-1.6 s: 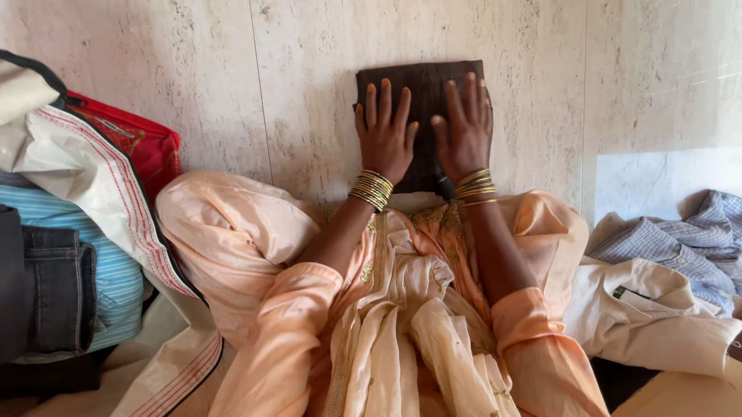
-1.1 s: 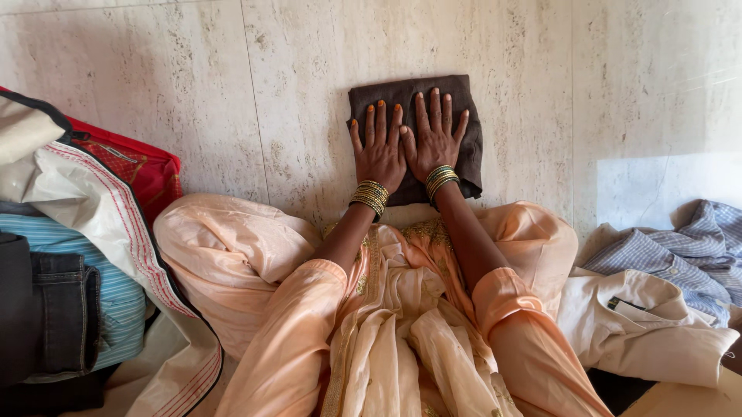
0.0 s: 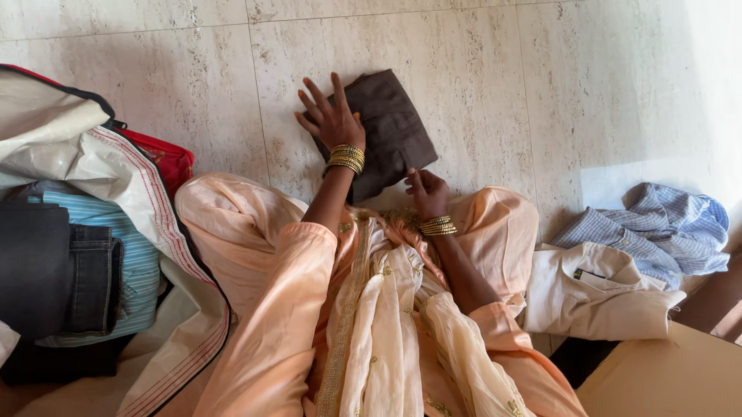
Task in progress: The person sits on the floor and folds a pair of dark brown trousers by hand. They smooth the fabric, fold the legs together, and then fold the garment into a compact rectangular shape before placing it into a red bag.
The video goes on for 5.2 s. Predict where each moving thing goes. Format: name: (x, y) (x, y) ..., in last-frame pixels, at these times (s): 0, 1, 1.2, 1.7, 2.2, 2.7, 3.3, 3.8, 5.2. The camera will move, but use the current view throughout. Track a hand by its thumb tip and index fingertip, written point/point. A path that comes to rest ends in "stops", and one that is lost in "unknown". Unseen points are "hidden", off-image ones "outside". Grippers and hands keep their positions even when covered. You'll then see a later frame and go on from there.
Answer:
dark brown trousers: (373, 134) (384, 114) (382, 110) (387, 122) (389, 120) (394, 129) (401, 125) (397, 131) (398, 133)
left hand: (353, 117)/(337, 77) (393, 145)/(369, 121) (394, 145)/(371, 117) (382, 135)/(369, 108) (383, 129)/(370, 104) (362, 116)/(343, 116) (335, 139)/(348, 132) (400, 121)/(392, 94) (384, 109)/(359, 85)
right hand: (415, 168)/(418, 168) (384, 117)/(392, 87) (373, 108)/(386, 77) (394, 130)/(413, 104) (387, 115)/(404, 91) (430, 121)/(446, 114) (473, 139)/(471, 123) (403, 115)/(412, 89) (411, 95)/(434, 78)

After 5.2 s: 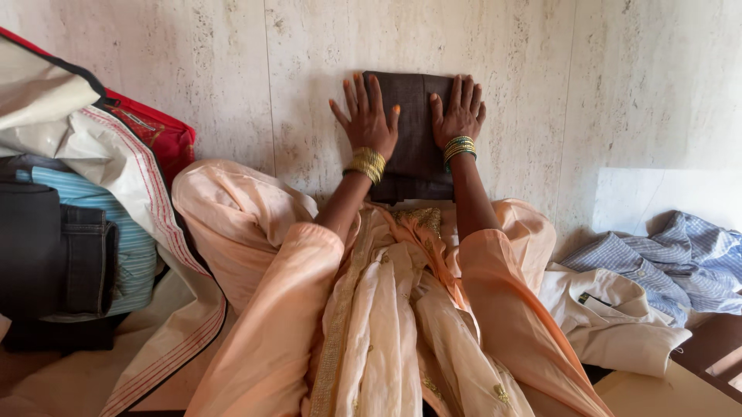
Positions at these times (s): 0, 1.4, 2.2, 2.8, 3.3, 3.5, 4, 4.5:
dark brown trousers: (413, 137) (402, 124) (400, 111) (405, 121) stops
left hand: (400, 108)/(375, 78) (409, 130)/(398, 101) (406, 122)/(393, 92) (422, 112)/(416, 80) (410, 152)/(402, 121) (378, 135)/(383, 99) (401, 130)/(400, 101) (384, 118)/(363, 89)
right hand: (432, 95)/(461, 75) (422, 101)/(452, 77) (414, 109)/(434, 82) (417, 112)/(431, 82) (416, 118)/(450, 97) (425, 154)/(447, 143) (399, 131)/(417, 99) (437, 126)/(461, 108)

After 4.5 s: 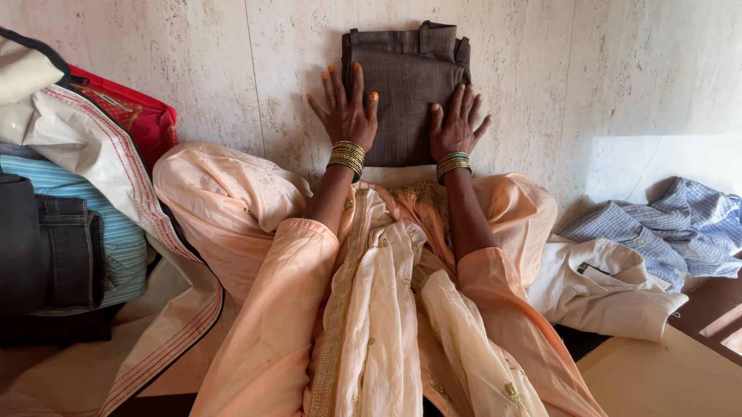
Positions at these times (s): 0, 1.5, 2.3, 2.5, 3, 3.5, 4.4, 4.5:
dark brown trousers: (406, 97) (400, 105) (399, 96) (398, 106) (427, 62) (406, 99) (418, 95) (420, 95)
left hand: (380, 94)/(357, 62) (400, 105)/(396, 71) (362, 97)/(333, 88) (367, 100)/(356, 103) (369, 100)/(368, 82) (366, 100)/(344, 88) (409, 118)/(408, 86) (408, 116)/(408, 85)
right hand: (437, 101)/(463, 80) (396, 104)/(407, 68) (432, 94)/(472, 77) (427, 111)/(450, 105) (472, 111)/(476, 98) (448, 115)/(455, 103) (409, 101)/(419, 72) (409, 100)/(421, 73)

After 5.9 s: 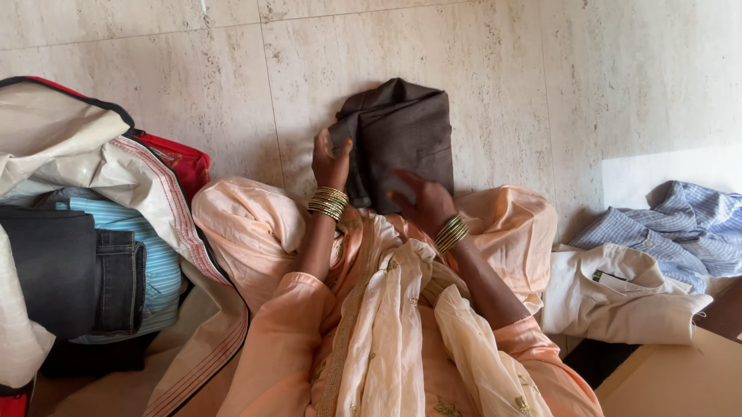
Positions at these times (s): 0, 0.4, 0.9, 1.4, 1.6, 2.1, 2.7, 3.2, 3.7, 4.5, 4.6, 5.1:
dark brown trousers: (397, 145) (391, 144) (392, 140) (392, 138) (394, 136) (408, 142) (387, 132) (388, 122) (423, 120) (451, 117) (448, 113) (454, 111)
left hand: (353, 137)/(336, 125) (389, 145)/(376, 118) (349, 137)/(336, 135) (367, 149)/(361, 149) (337, 137)/(334, 129) (353, 146)/(341, 150) (298, 132)/(282, 125) (396, 160)/(374, 126) (396, 159)/(375, 123) (418, 137)/(396, 109) (431, 133)/(411, 105) (436, 132)/(415, 103)
right hand: (390, 190)/(394, 162) (391, 144)/(400, 115) (368, 172)/(389, 136) (399, 160)/(398, 138) (475, 144)/(473, 121) (486, 140)/(514, 127) (513, 138)/(523, 121) (476, 134)/(485, 112) (515, 133)/(537, 112) (561, 123)/(575, 103) (493, 135)/(507, 105) (615, 108)/(648, 97)

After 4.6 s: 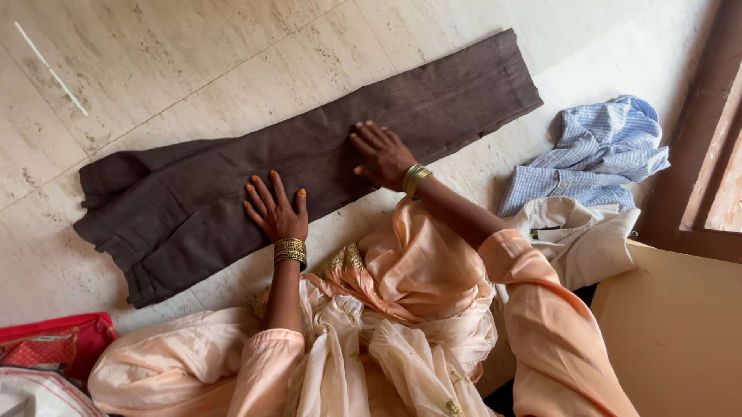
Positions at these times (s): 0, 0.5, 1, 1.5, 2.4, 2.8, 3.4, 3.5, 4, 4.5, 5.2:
dark brown trousers: (308, 163) (315, 157) (312, 161) (310, 166) (302, 161) (311, 168) (293, 182) (291, 181) (309, 178) (316, 160) (322, 163)
left hand: (302, 189)/(270, 171) (307, 186)/(273, 168) (306, 188)/(273, 169) (305, 189)/(271, 170) (305, 181)/(272, 161) (316, 186)/(285, 162) (140, 390)/(100, 401) (130, 395)/(93, 409) (122, 375)/(105, 395) (130, 370)/(113, 391) (138, 364)/(125, 384)
right hand: (364, 163)/(363, 129) (472, 82)/(497, 58) (521, 95)/(528, 85) (420, 126)/(425, 96) (490, 48)/(523, 25) (380, 174)/(379, 135) (360, 171)/(350, 154) (359, 172)/(349, 155) (366, 166)/(362, 158) (488, 101)/(486, 105) (527, 108)/(548, 101)

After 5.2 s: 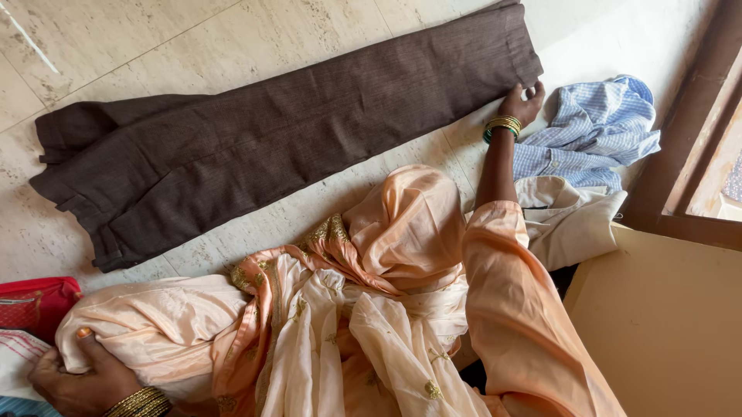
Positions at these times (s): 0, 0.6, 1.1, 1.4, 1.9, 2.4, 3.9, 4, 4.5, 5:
dark brown trousers: (299, 131) (305, 131) (310, 133) (310, 135) (294, 131) (293, 133) (234, 153) (217, 167) (196, 176) (247, 146)
left hand: (89, 342)/(75, 362) (86, 344)/(77, 372) (98, 350)/(95, 374) (109, 326)/(110, 347) (329, 134)/(303, 105) (268, 135)/(228, 119) (314, 173)/(290, 156) (286, 173)/(275, 158) (131, 192)/(159, 202) (186, 185)/(204, 189)
right hand: (520, 81)/(542, 75) (405, 96)/(418, 60) (488, 44)/(501, 7) (494, 30)/(497, 16) (347, 130)/(346, 88) (452, 52)/(483, 23) (369, 91)/(385, 74) (296, 108)/(313, 81) (307, 148)/(320, 123) (381, 112)/(391, 102)

